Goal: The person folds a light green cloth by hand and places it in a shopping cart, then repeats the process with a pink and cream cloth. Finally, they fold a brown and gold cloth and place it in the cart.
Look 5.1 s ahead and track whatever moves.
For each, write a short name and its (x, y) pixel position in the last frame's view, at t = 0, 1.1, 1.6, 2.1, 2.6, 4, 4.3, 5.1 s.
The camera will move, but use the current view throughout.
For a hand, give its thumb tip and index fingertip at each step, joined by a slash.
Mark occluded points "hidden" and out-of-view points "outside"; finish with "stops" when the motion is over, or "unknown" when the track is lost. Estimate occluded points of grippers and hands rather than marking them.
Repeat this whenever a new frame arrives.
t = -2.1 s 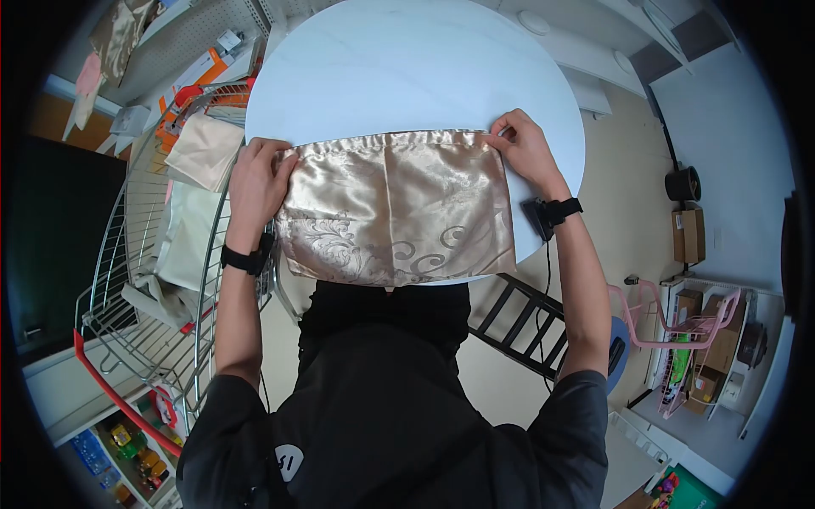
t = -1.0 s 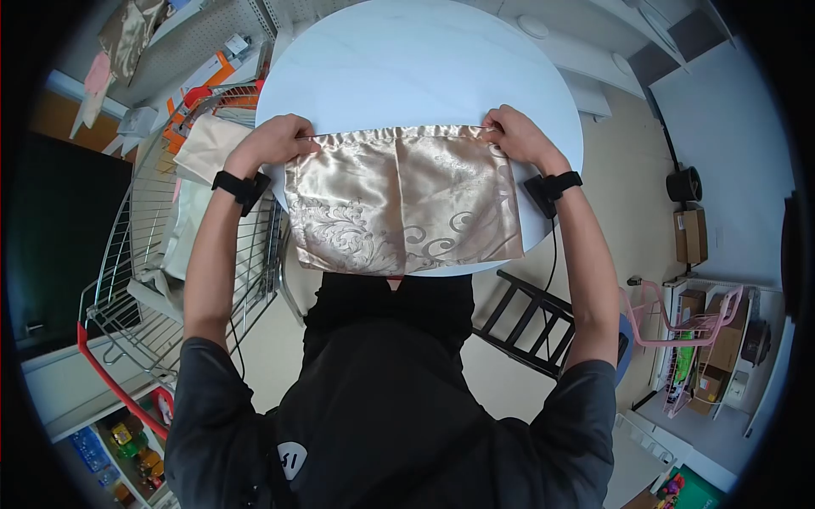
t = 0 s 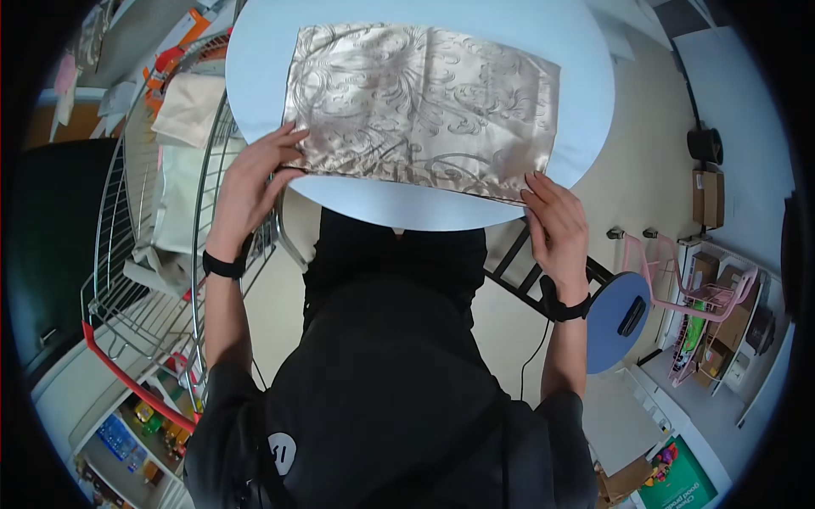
brown and gold satin cloth: (420, 108) (410, 113) (416, 120) (428, 120) (425, 120) (423, 135) (427, 161) (429, 137)
left hand: (300, 174)/(296, 157) (407, 195)/(411, 142) (473, 224)/(459, 144) (442, 196)/(466, 129) (345, 60)/(342, 13) (359, 213)/(399, 169) (346, 223)/(381, 200) (363, 143)/(376, 118)
right hand: (533, 211)/(529, 193) (516, 165)/(514, 130) (396, 99)/(392, 44) (541, 99)/(547, 60) (535, 140)/(545, 94) (527, 189)/(484, 168) (502, 240)/(477, 222) (513, 149)/(506, 144)

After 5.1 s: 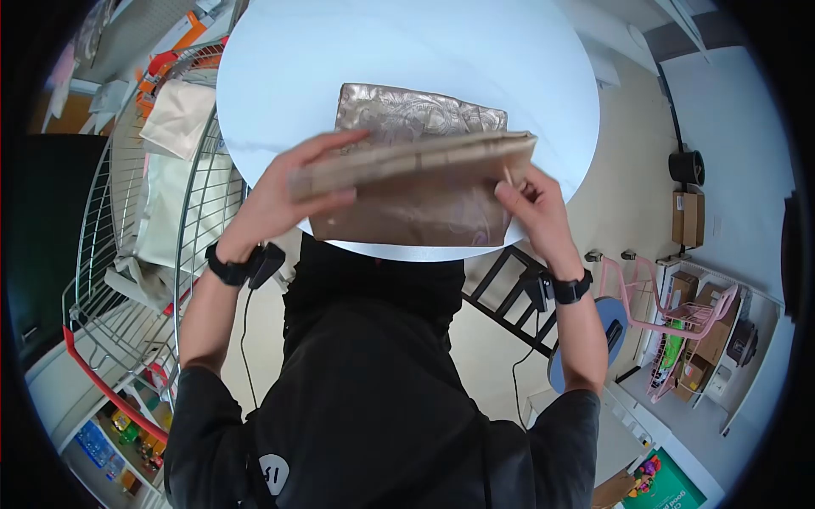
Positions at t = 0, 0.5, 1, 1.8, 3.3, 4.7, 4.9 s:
brown and gold satin cloth: (414, 172) (422, 157) (422, 156) (421, 171) (433, 151) (426, 182) (423, 181)
left hand: (350, 177)/(363, 151) (371, 84)/(349, 87) (382, 91)/(368, 76) (391, 114)/(364, 99) (346, 208)/(358, 196) (407, 224)/(427, 133) (391, 222)/(402, 115)
right hand: (495, 185)/(489, 179) (504, 116)/(497, 110) (494, 113)/(498, 101) (475, 113)/(486, 115) (504, 231)/(506, 224) (438, 196)/(454, 137) (444, 195)/(468, 136)

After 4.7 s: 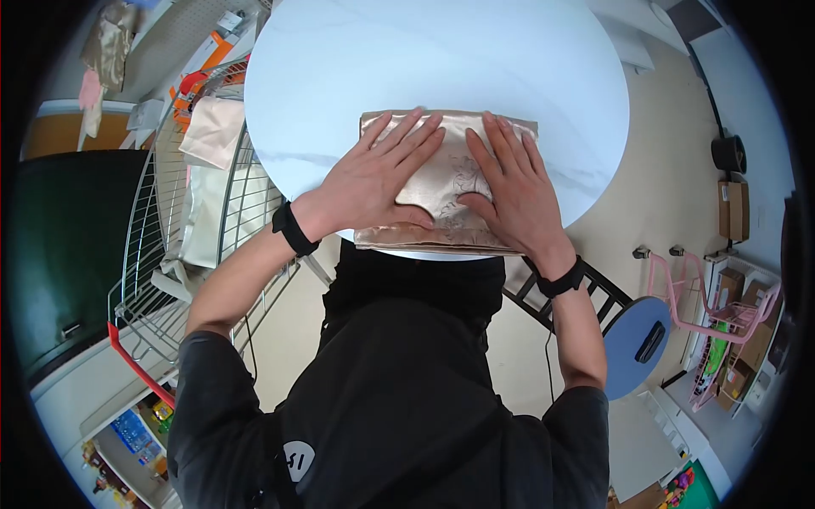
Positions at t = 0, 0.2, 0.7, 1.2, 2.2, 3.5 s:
brown and gold satin cloth: (447, 181) (445, 180) (442, 185) (442, 196) (448, 190) (443, 179)
left hand: (431, 224)/(443, 131) (416, 222)/(417, 116) (379, 178)/(345, 99) (443, 248)/(430, 176) (454, 207)/(449, 129) (477, 140)/(445, 116)
right hand: (462, 194)/(472, 133) (469, 193)/(486, 131) (472, 192)/(502, 131) (448, 213)/(469, 156) (454, 203)/(477, 148) (454, 204)/(474, 146)

